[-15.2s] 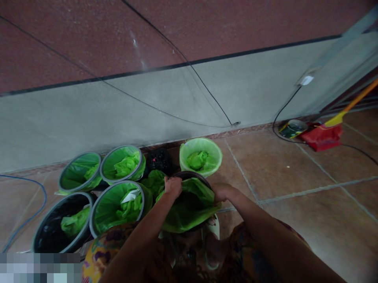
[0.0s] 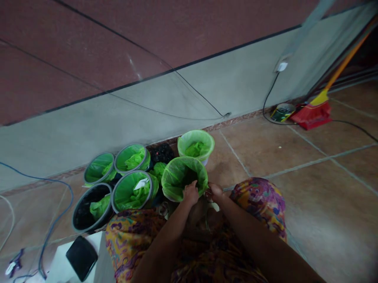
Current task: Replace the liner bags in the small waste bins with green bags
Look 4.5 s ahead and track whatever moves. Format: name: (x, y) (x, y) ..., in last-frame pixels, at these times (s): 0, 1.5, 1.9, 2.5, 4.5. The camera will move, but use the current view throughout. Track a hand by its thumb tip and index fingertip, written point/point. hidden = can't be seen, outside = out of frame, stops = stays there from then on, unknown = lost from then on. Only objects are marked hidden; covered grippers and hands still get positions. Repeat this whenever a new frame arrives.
dark round waste bin: (185, 181) (185, 181) (185, 180) (184, 183) (189, 189)
green plastic liner bag: (184, 178) (184, 178) (184, 178) (184, 182) (189, 188)
left hand: (197, 189)/(197, 182) (211, 178)/(210, 178) (208, 181)/(209, 186) unknown

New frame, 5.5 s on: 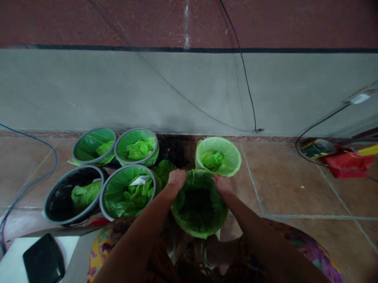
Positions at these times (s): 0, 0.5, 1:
left hand: (185, 177)/(183, 178) (179, 184)/(169, 174) (173, 183)/(168, 175)

